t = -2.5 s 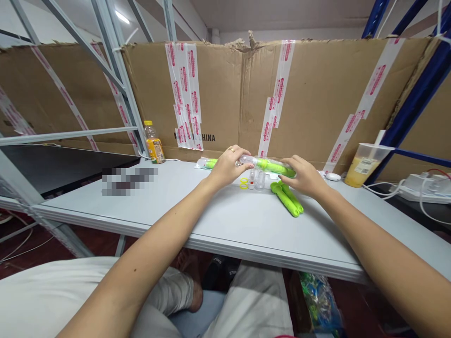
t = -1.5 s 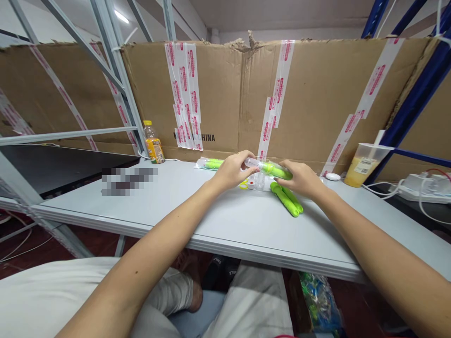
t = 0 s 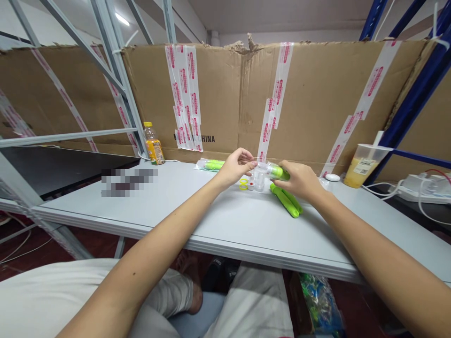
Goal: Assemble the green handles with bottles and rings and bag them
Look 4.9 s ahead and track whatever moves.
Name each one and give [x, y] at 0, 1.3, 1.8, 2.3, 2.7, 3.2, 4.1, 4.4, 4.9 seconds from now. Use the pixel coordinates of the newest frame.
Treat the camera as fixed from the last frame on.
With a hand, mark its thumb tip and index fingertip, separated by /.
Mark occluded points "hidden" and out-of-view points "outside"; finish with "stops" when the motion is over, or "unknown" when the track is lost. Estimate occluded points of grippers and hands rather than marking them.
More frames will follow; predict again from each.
green handle with clear bottle: [275, 172] [274, 174] [258, 184] [251, 189] [255, 196] [256, 205] [259, 201] [259, 201] [263, 202]
clear plastic bag: [272, 171] [268, 172] [256, 178] [252, 189] [255, 195] [257, 206] [260, 201] [261, 205] [265, 207]
left hand: [260, 163]/[253, 160] [259, 170]/[263, 162] [252, 149]/[249, 149] [255, 158]/[255, 156] [257, 165]/[258, 161] [260, 162]/[258, 166] [255, 162]/[253, 159] [254, 162]/[253, 158] [250, 164]/[252, 162]
right hand: [277, 180]/[278, 174] [269, 178]/[272, 173] [236, 159]/[249, 146] [257, 157]/[260, 159] [262, 158]/[264, 163] [260, 163]/[261, 166] [264, 163]/[267, 160] [265, 164]/[268, 162] [270, 161]/[270, 163]

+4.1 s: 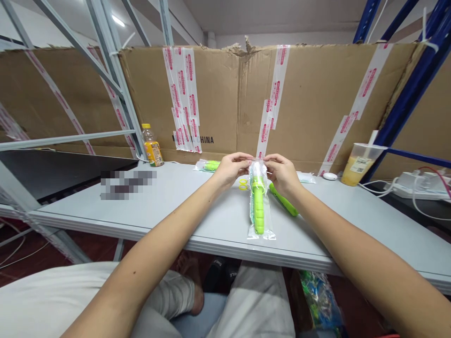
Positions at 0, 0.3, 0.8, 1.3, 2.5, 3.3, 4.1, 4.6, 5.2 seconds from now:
green handle with clear bottle: [259, 201] [259, 201] [263, 202] [260, 198] [219, 148] [215, 160] stops
clear plastic bag: [260, 201] [261, 205] [265, 206] [262, 198] [219, 150] [215, 161] stops
left hand: [254, 163]/[252, 159] [253, 163]/[252, 159] [250, 165]/[251, 162] [257, 161]/[248, 161] [200, 140]/[200, 138] [199, 151]/[199, 154] [216, 154]/[212, 162] [243, 170]/[242, 173] [243, 191]/[240, 191]
right hand: [264, 163]/[266, 161] [265, 164]/[267, 162] [269, 161]/[269, 163] [263, 160]/[270, 156] [265, 153]/[266, 158] [265, 159]/[268, 160] unknown

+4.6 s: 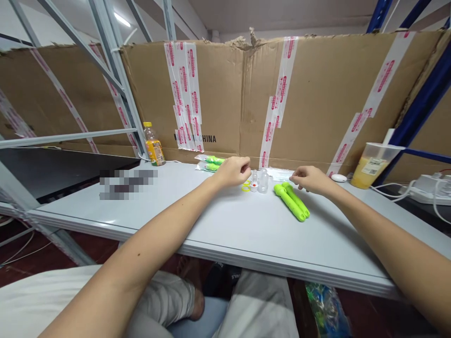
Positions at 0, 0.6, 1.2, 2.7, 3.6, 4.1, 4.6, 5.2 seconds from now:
green handle: [297, 199] [300, 200] [304, 176] [290, 187] [289, 186] [284, 193] [294, 188] [288, 192]
yellow ring: [246, 190] [249, 189] [251, 164] [264, 172] [273, 172] [265, 180] [273, 172] [266, 179]
left hand: [248, 171]/[247, 173] [246, 193]/[244, 193] [250, 161]/[246, 165] [270, 168]/[262, 177] [277, 171]/[271, 176] [271, 174]/[260, 182] [274, 177]/[272, 179] [271, 172]/[269, 177]
right hand: [291, 180]/[293, 181] [289, 189]/[291, 185] [293, 174]/[289, 162] [269, 180]/[273, 175] [265, 178]/[274, 171] [267, 192]/[266, 176] [270, 175]/[280, 171] [268, 189]/[270, 176]

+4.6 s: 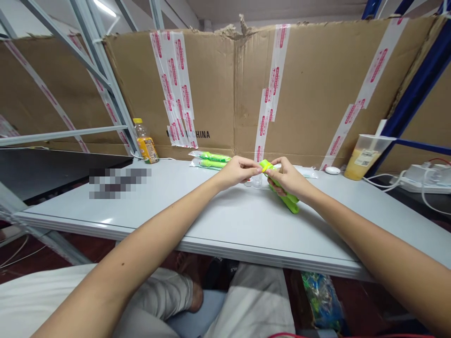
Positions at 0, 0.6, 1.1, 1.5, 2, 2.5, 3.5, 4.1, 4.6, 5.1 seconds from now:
green handle: [276, 178] [270, 183] [273, 175] [275, 171] [273, 174] [272, 170] [280, 164] [277, 169] stops
yellow ring: [263, 166] [257, 173] [261, 169] [262, 165] [261, 169] [259, 162] [269, 153] [266, 161] hidden hidden
small white bottle with red mark: [247, 178] [247, 178] [247, 178] [247, 178] [247, 178] [247, 178] [247, 178] [247, 177] [251, 161] [258, 157]
left hand: [265, 171]/[263, 174] [262, 167]/[261, 171] [264, 177]/[267, 166] [268, 170]/[269, 163] [268, 173]/[268, 167] [267, 162]/[264, 160] [247, 160]/[248, 161] [245, 175]/[248, 172] [247, 155]/[240, 155] [255, 161]/[252, 154]
right hand: [261, 169]/[272, 165] [260, 183]/[262, 171] [267, 179]/[267, 168] [264, 173]/[267, 164] [267, 178]/[265, 172] [264, 177]/[261, 159] [272, 162]/[279, 171] [270, 171]/[274, 172] [268, 176]/[274, 177] [270, 173]/[275, 173]

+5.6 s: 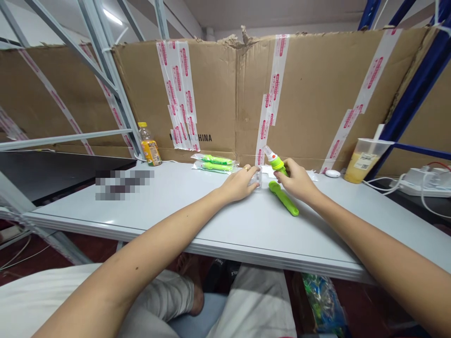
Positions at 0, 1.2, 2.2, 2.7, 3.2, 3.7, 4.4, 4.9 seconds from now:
green handle: [283, 170] [277, 175] [277, 175] [277, 174] [274, 178] [269, 180] stops
small white bottle with red mark: [270, 154] [256, 169] [256, 169] [257, 169] hidden hidden hidden hidden
clear plastic bottle: [256, 179] [252, 169] [253, 169] [254, 169] [254, 175] [251, 180] stops
left hand: [258, 184]/[261, 172] [261, 172]/[258, 166] [252, 156]/[249, 168] [257, 173]/[255, 166] [260, 178]/[260, 174] [265, 188]/[261, 187] [263, 187]/[262, 181] [263, 185]/[262, 183]
right hand: [275, 172]/[279, 171] [274, 179]/[275, 179] [272, 177]/[271, 175] [275, 177]/[277, 182] [273, 181]/[276, 187] [272, 182]/[268, 182] [269, 184]/[269, 184] [270, 181]/[267, 180]

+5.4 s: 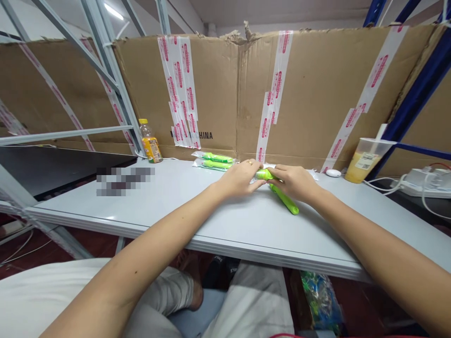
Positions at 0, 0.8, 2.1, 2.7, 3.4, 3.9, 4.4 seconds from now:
green handle: [269, 176] [272, 177] [264, 161] [251, 156] [254, 158] [260, 160] [262, 161]
clear plastic bag: [313, 175] hidden [284, 172] [289, 160] [284, 164] [280, 166] [277, 168]
left hand: [264, 181]/[262, 170] [263, 182]/[262, 173] [248, 170]/[248, 159] [242, 165]/[239, 157] [235, 163]/[240, 152] [239, 164]/[244, 154] [242, 165]/[245, 158]
right hand: [270, 179]/[270, 178] [273, 177]/[271, 175] [294, 180]/[292, 169] [294, 170]/[293, 156] [290, 173]/[286, 157] [283, 175]/[281, 159] [284, 177]/[280, 158]

